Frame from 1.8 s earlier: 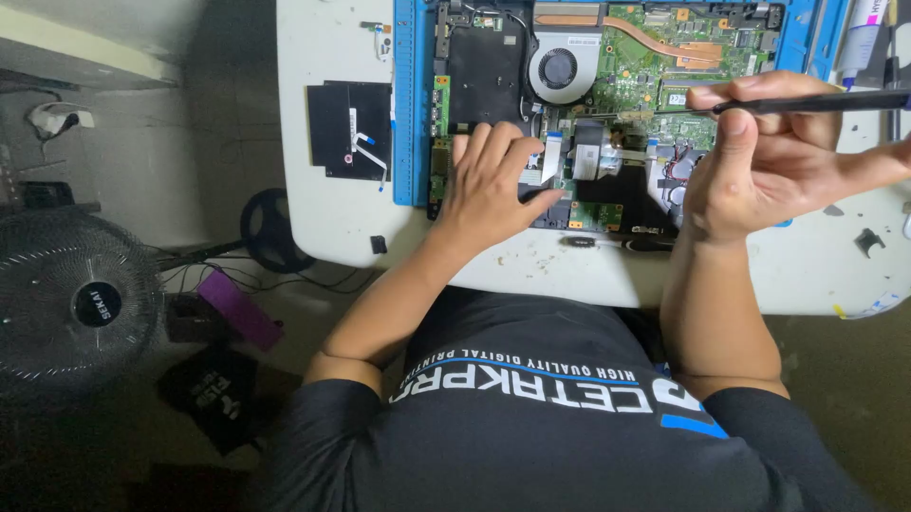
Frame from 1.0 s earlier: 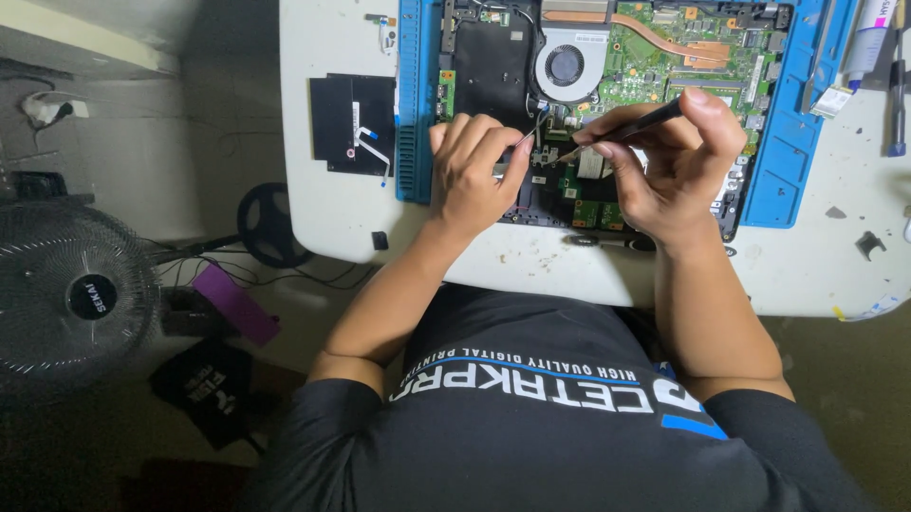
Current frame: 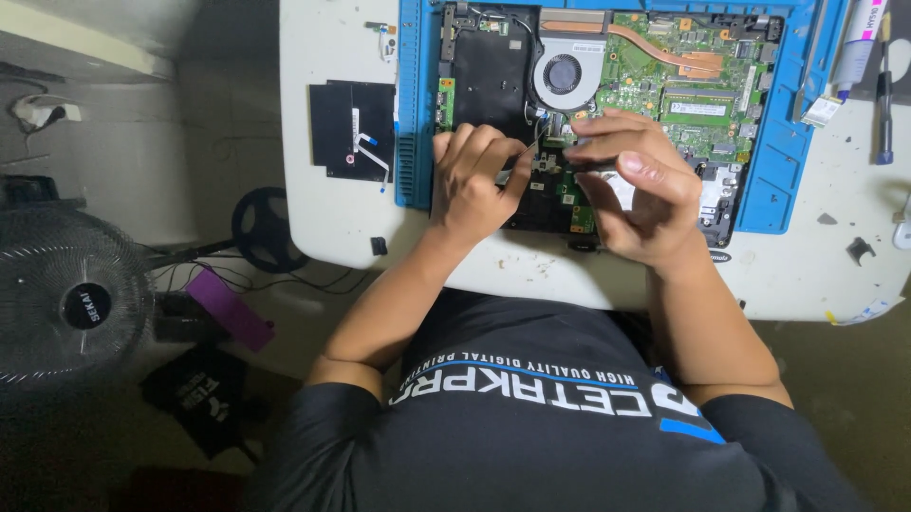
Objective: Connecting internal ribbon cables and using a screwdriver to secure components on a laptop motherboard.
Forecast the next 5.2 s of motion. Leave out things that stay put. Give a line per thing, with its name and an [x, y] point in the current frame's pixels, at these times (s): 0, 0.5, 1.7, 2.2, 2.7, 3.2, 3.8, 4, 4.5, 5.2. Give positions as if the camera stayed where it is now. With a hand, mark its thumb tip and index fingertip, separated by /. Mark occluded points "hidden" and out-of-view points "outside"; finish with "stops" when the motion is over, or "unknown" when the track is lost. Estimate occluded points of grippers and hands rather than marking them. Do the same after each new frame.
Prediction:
black precision screwdriver with blue cap and taped shaft: [595, 154] [597, 155] [623, 171] [609, 294] [565, 262] stops
wide white L-shaped ribbon cable: [518, 165] [518, 165] [528, 166] [530, 169] [540, 173] [549, 168] stops
left hand: [536, 152]/[522, 156] [536, 154]/[521, 157] [546, 165]/[531, 164] [542, 186]/[528, 179] [558, 189]/[540, 165] [559, 189]/[543, 171] [559, 182]/[543, 177] [560, 181]/[541, 176] [559, 183]/[542, 174] [560, 180]/[541, 165]
right hand: [568, 170]/[615, 158] [577, 167]/[625, 154] [614, 173]/[675, 177] [631, 312]/[668, 314] [607, 223]/[607, 215] [565, 133]/[576, 143] [574, 158]/[575, 160] [567, 158]/[568, 160] [565, 153]/[565, 152] [581, 160]/[572, 154]

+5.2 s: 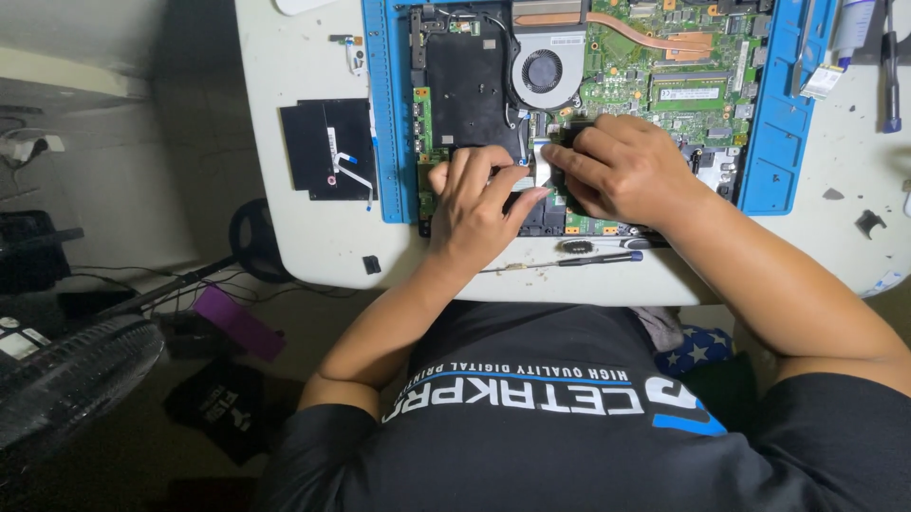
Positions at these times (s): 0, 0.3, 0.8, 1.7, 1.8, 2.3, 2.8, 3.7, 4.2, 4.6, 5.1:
thin white bent ribbon cable with blue ends: [352, 174] [352, 174] [352, 174] [352, 174] [352, 174] [354, 181] [356, 164] [550, 161] [534, 148] [530, 156] [552, 208]
left hand: [547, 188]/[526, 173] [553, 193]/[539, 166] [552, 187]/[537, 160] [366, 203]/[352, 201] [358, 200]/[359, 205] [356, 188]/[358, 170] [348, 154]/[353, 163] [536, 156]/[538, 159] [488, 164]/[485, 127] [502, 148]/[507, 154] [529, 196]/[536, 194]
right hand: [567, 163]/[557, 156] [566, 161]/[554, 155] [567, 159]/[551, 155] [578, 158]/[551, 145] [574, 158]/[553, 145] [589, 151]/[562, 140] [598, 147]/[569, 137] [565, 154]/[552, 153] [574, 147]/[578, 148] [570, 148]/[573, 153] [678, 116]/[607, 126]

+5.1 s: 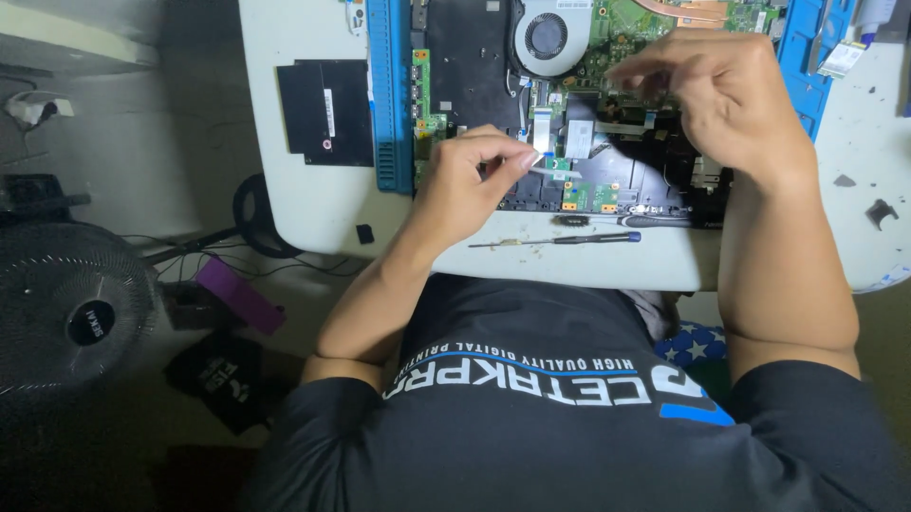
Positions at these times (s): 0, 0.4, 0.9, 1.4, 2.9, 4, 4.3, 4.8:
black precision screwdriver with blue cap and taped shaft: [558, 240] [558, 240] [558, 240] [558, 240] [558, 240] [558, 240] [554, 240] [724, 228]
thin white bent ribbon cable with blue ends: [552, 172] [547, 197] [556, 193] [549, 168] [556, 171] [438, 98] [338, 91] [367, 120]
left hand: [529, 159]/[537, 157] [534, 178]/[534, 189] [543, 174]/[532, 194] [532, 152]/[539, 145] [534, 162]/[536, 158] [406, 95]/[411, 88] [308, 91]/[310, 85] [384, 178]/[357, 103]
right hand: [690, 63]/[616, 85] [583, 155]/[554, 160] [572, 157]/[557, 149] [564, 189]/[573, 189] [585, 179]/[583, 180] [608, 235]/[602, 219] [621, 245]/[624, 241] [873, 246]/[834, 216]

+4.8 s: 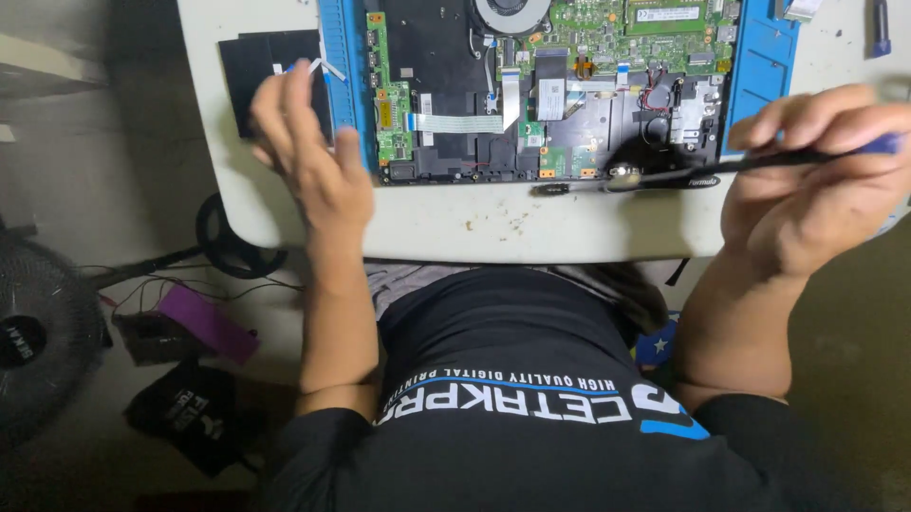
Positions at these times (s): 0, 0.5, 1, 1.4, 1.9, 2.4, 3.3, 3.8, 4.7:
black precision screwdriver with blue cap and taped shaft: [719, 168] [711, 118] [711, 112] [684, 126] [687, 118] [674, 126] [713, 106] [657, 99] [663, 101]
thin white bent ribbon cable with blue ends: [315, 65] [298, 73] stops
left hand: [342, 138]/[307, 63] [561, 214]/[570, 164] [560, 210]/[571, 166] [561, 210]/[571, 166] [561, 204]/[569, 165] [560, 204]/[569, 165] [538, 183]/[527, 146] [511, 172]/[509, 170] [530, 175]/[526, 184]
right hand: [887, 160]/[835, 143] [842, 79]/[851, 44] [812, 83]/[827, 56] [710, 94]/[742, 103] [754, 91]/[770, 81] [749, 94]/[781, 86] [805, 79]/outside [720, 63]/[830, 18] [729, 80]/[833, 36]

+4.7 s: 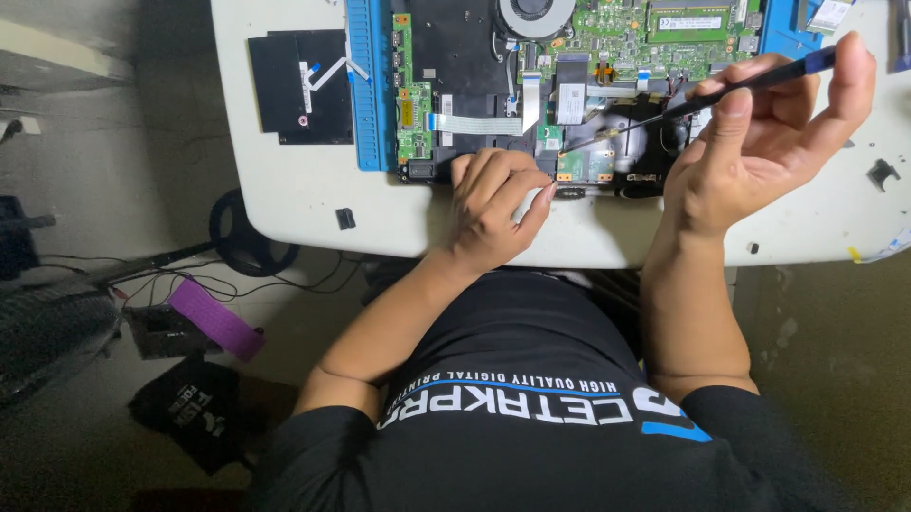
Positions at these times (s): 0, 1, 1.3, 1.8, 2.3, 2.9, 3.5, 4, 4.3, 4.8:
black precision screwdriver with blue cap and taped shaft: [683, 110] [614, 139] [581, 143] [598, 147] [586, 143] [590, 144] [605, 139] [614, 138] stops
right hand: [749, 92]/[854, 51] [611, 139]/[652, 132] [586, 157]/[574, 142] [597, 134]/[604, 129] [593, 134]/[599, 128] [596, 145]/[603, 127] [621, 142]/[625, 111] [634, 139]/[656, 105] [627, 151]/[656, 124] [624, 148]/[638, 132]

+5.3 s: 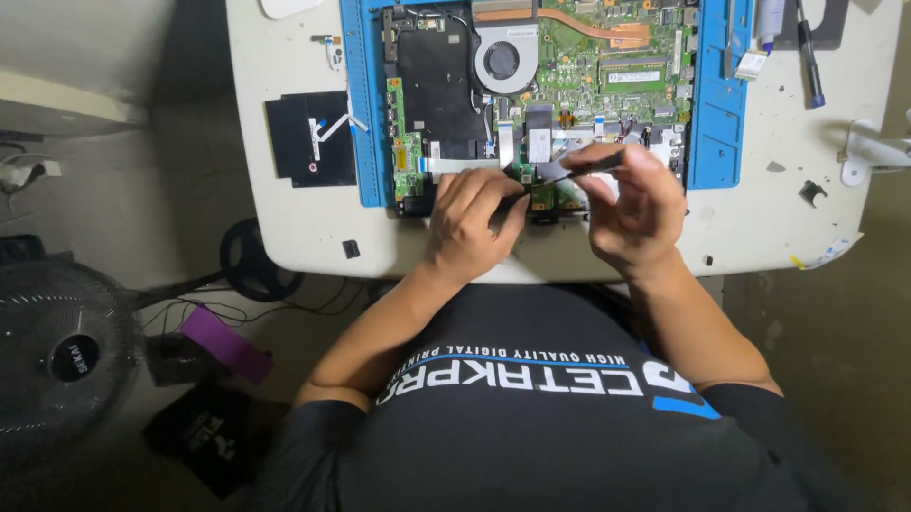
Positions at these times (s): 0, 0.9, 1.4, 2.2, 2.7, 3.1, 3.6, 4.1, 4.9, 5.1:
black precision screwdriver with blue cap and taped shaft: [576, 171] [676, 132] [667, 142] [670, 140] [627, 197] [602, 184] [606, 187] [605, 202] stops
left hand: [527, 196]/[521, 193] [541, 167]/[543, 183] [533, 177]/[540, 186] [563, 170]/[559, 164] [544, 200]/[552, 178] [546, 208]/[546, 194] [554, 194]/[547, 208] [552, 221]/[539, 184] [542, 218]/[538, 194] [542, 219]/[536, 196]
right hand: [576, 178]/[632, 147] [716, 128]/[863, 98] [701, 138]/[852, 104] [667, 145]/[767, 87] [585, 214]/[587, 175] [581, 209]/[585, 188] [581, 213]/[586, 180] [576, 219]/[575, 190] [579, 214]/[576, 193] [579, 211]/[576, 192]

